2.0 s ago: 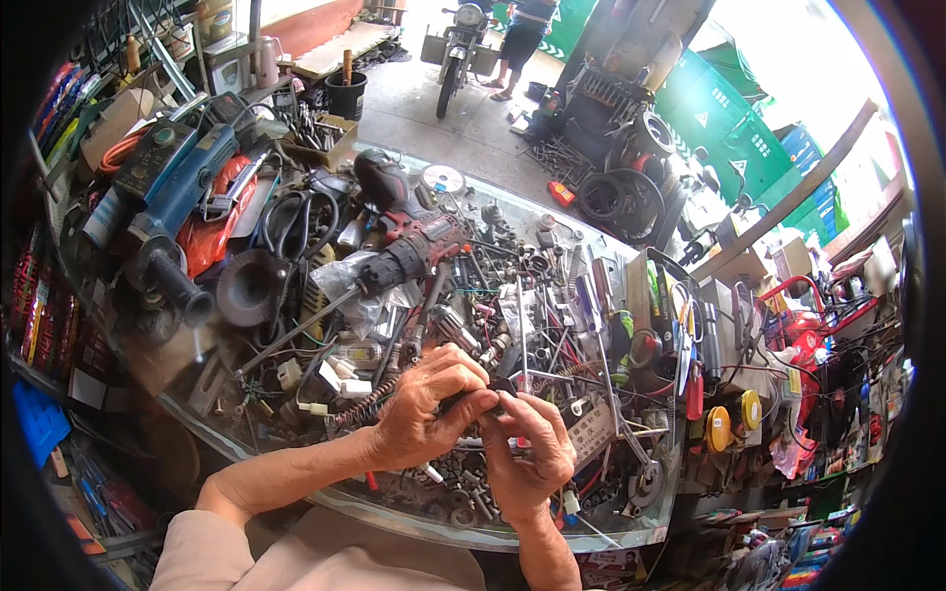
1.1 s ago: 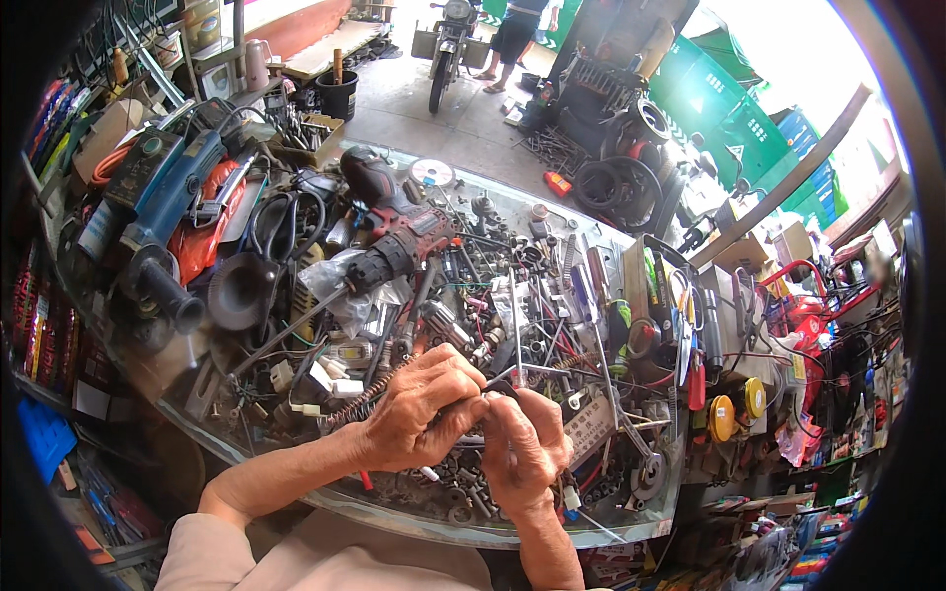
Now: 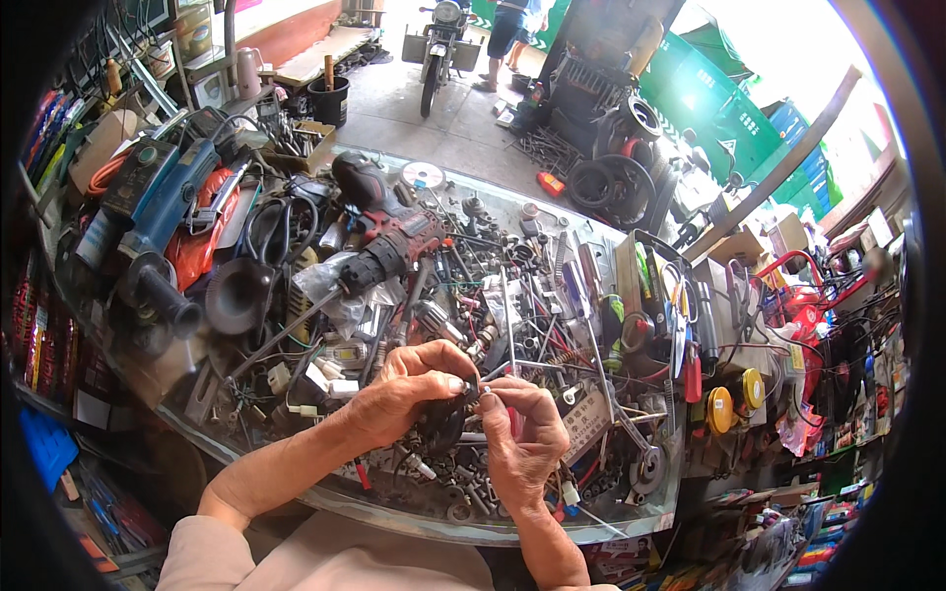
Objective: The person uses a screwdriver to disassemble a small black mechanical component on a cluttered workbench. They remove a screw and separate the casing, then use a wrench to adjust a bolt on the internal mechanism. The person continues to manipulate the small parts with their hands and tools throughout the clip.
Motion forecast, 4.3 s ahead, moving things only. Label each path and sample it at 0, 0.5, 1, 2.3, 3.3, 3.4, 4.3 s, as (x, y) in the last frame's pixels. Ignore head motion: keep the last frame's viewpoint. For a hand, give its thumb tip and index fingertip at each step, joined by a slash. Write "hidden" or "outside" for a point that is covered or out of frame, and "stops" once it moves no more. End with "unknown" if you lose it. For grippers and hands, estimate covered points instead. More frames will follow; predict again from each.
right hand: (486, 401)/(494, 392) (472, 409)/(483, 386) (473, 409)/(482, 387) (482, 404)/(483, 413) (488, 406)/(488, 391) stops

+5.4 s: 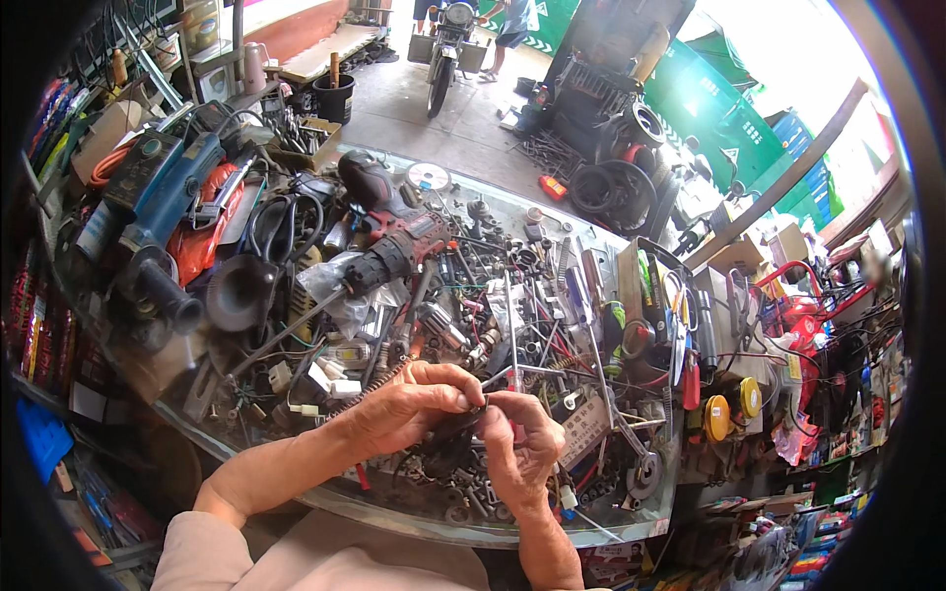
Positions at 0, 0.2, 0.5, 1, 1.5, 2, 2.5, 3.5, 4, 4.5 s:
black round horn with metal bracket: (451, 436) (450, 438) (450, 439) (452, 437) (453, 438) (453, 439) (449, 412) (443, 402) (439, 395) (417, 375)
small silver bolt: hidden hidden hidden hidden hidden hidden hidden (465, 367) (453, 351) (429, 331)
left hand: (459, 403)/(477, 393) (459, 404)/(477, 394) (461, 407)/(478, 397) (461, 407)/(479, 397) (461, 409)/(478, 402) (461, 411)/(479, 405) (454, 362)/(475, 336) (434, 360)/(447, 347) (434, 346)/(464, 351) (412, 319)/(435, 327)
right hand: (494, 403)/(489, 396) (507, 403)/(498, 396) (508, 402)/(502, 394) (496, 411)/(494, 398) (493, 410)/(496, 397) (497, 411)/(498, 397) (444, 427)/(474, 403) (482, 416)/(500, 347) (472, 396)/(485, 365) (515, 401)/(537, 372)

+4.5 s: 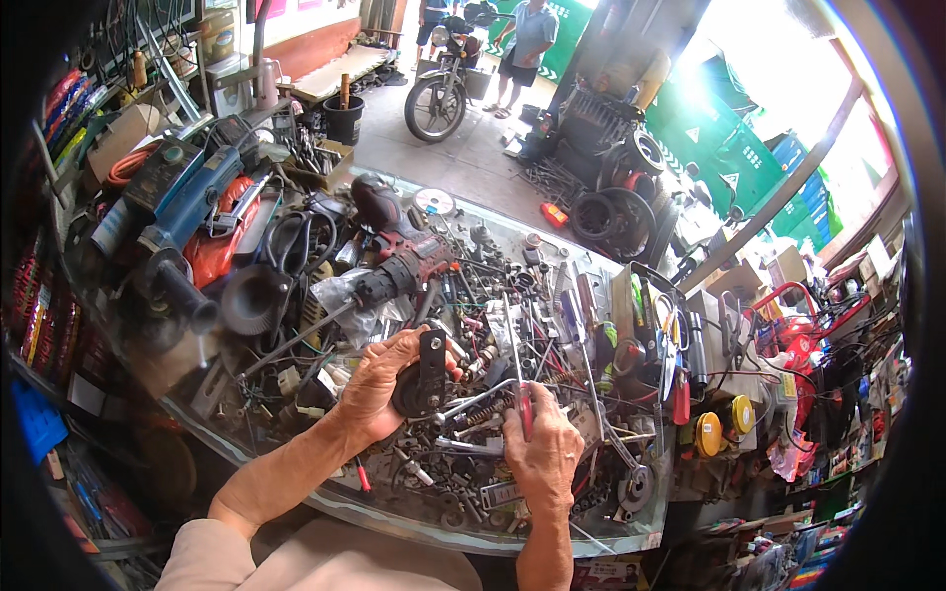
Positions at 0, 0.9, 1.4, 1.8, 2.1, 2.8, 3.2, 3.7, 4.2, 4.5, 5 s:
long red-handled screwdriver: (519, 371) (533, 406) (535, 403) (550, 398) (550, 399) (551, 400) (552, 401) (547, 400) (551, 401) (554, 396) (557, 394)
small silver bolt: (435, 343) (430, 333) (435, 336) (444, 348) (445, 351) (447, 355) (445, 356) (442, 352) (446, 354) (450, 353) (456, 352)
left hand: (419, 331)/(440, 340) (412, 319)/(422, 333) (413, 320)/(423, 335) (431, 335)/(435, 343) (434, 343)/(436, 350) (434, 345)/(436, 352) (434, 343)/(438, 350) (432, 340)/(435, 350) (431, 340)/(436, 349) (432, 344)/(438, 351) (439, 349)/(446, 350)
right hand: (512, 413)/(533, 387) (612, 441)/(602, 426) (614, 428)/(601, 426) (641, 420)/(635, 408) (642, 425)/(631, 415) (657, 423)/(643, 409) (661, 429)/(643, 411) (655, 423)/(633, 417) (648, 424)/(638, 415) stops

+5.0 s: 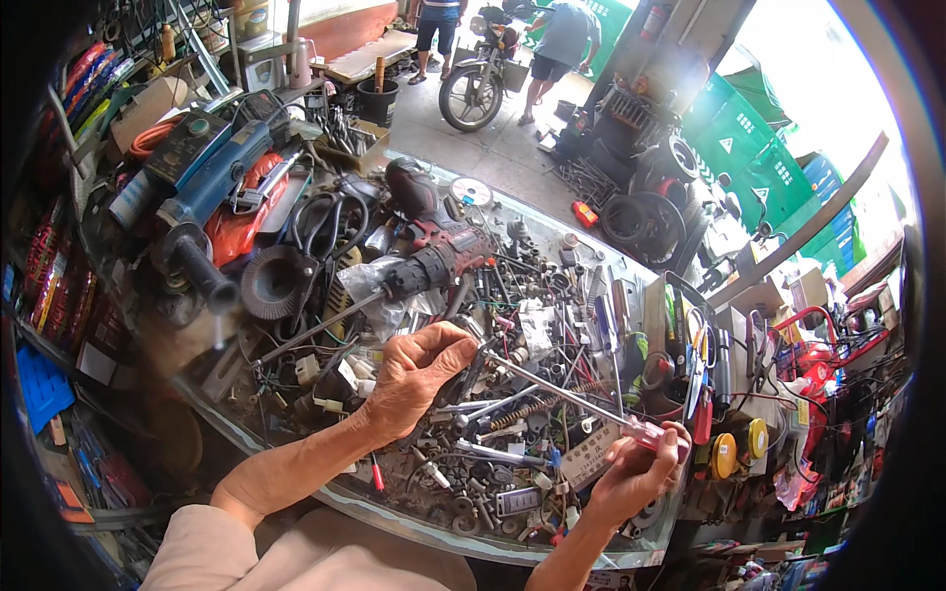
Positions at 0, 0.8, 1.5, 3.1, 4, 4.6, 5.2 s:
long red-handled screwdriver: (585, 405) (584, 412) (582, 410) (583, 498) (512, 469) (502, 466) (499, 467)
small silver bolt: (486, 353) (486, 351) (481, 345) (489, 355) (504, 383) (501, 378) (500, 373)
left hand: (469, 349)/(475, 351) (466, 345)/(472, 351) (461, 341)/(471, 345) (470, 349)/(477, 353) (494, 382)/(493, 380) (490, 379)/(498, 370) (487, 375)/(493, 368)
right hand: (676, 437)/(665, 426) (670, 446)/(660, 435) (661, 458)/(673, 423) (643, 415)/(630, 415) (501, 388)/(514, 385) (507, 383)/(516, 378) (506, 377)/(505, 380)

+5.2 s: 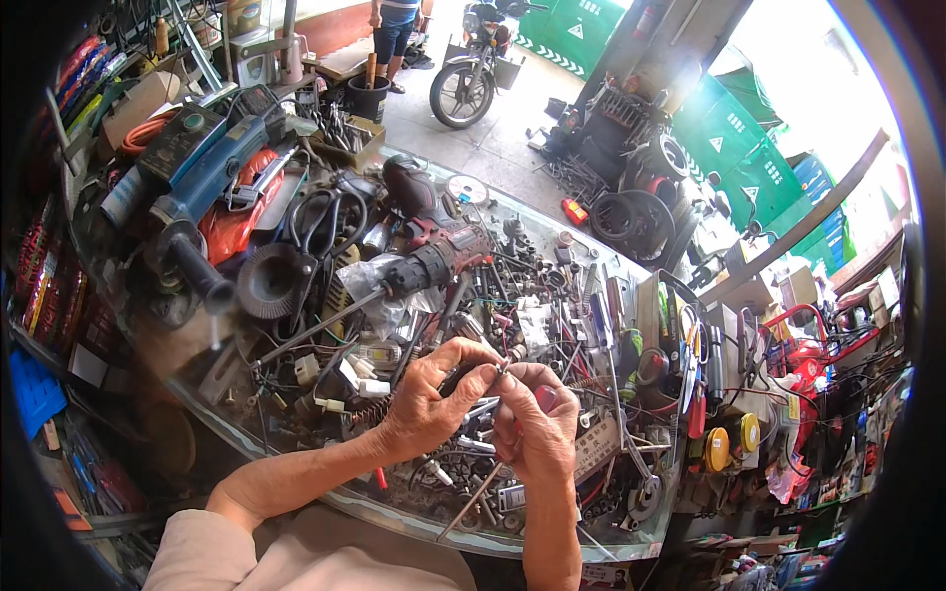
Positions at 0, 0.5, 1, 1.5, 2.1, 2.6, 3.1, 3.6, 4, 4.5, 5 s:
black round horn with metal bracket: (461, 383) (463, 381) (462, 383) (461, 382) (460, 383) (459, 381) (460, 382) (457, 378) (453, 368) (454, 355) (467, 354)
small silver bolt: (501, 369) (501, 373) (501, 375) (500, 372) (501, 370) (503, 373) (500, 374) (498, 371) (495, 374) (511, 366) (527, 370)
left hand: (489, 372)/(494, 365) (490, 373)/(491, 365) (491, 377)/(492, 365) (488, 374)/(490, 365) (487, 375)/(490, 365) (486, 371)/(488, 363) (487, 373)/(489, 362) (483, 368)/(484, 359) (455, 328)/(468, 335) (454, 328)/(463, 327) (431, 307)/(449, 321)
right hand: (507, 374)/(506, 377) (512, 373)/(500, 381) (512, 376)/(512, 378) (506, 376)/(505, 376) (510, 375)/(507, 379) (522, 367)/(504, 380) (512, 373)/(511, 373) (505, 374)/(502, 378) (530, 375)/(514, 379) (529, 372)/(510, 367) (548, 368)/(523, 368)

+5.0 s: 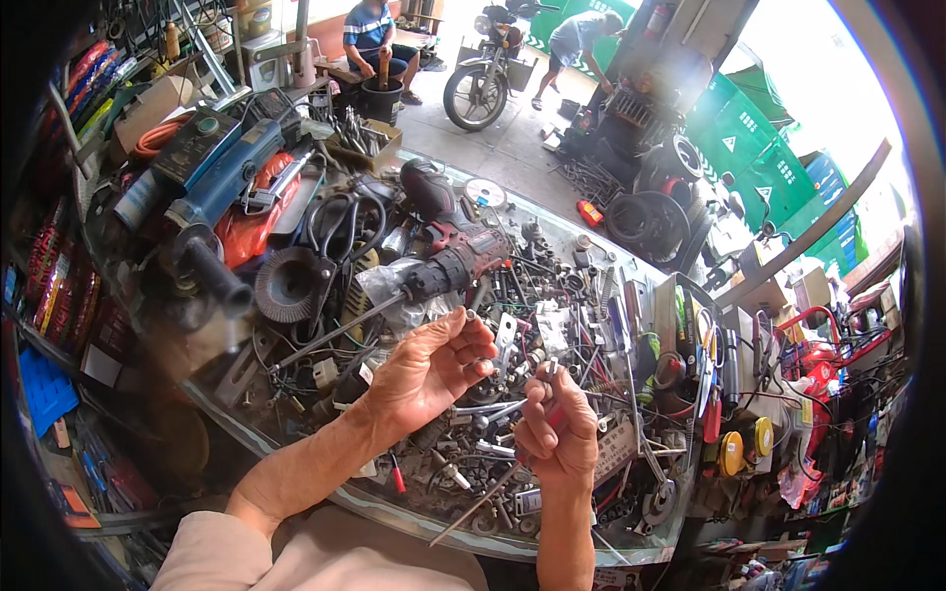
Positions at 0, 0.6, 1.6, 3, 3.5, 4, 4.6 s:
black round horn with metal bracket: (488, 359) (488, 365) (497, 372) (504, 387) stops
long red-handled screwdriver: (513, 468) (535, 459) stops
left hand: (452, 312)/(470, 326) (479, 326)/(483, 326) (497, 319)/(498, 326) (509, 354)/(507, 351) (515, 360)/(514, 356) (519, 359)/(525, 356) (518, 361)/(527, 355)
right hand: (568, 374)/(543, 373) (555, 360)/(549, 368) (546, 360)/(543, 361) (536, 377)/(537, 369) stops

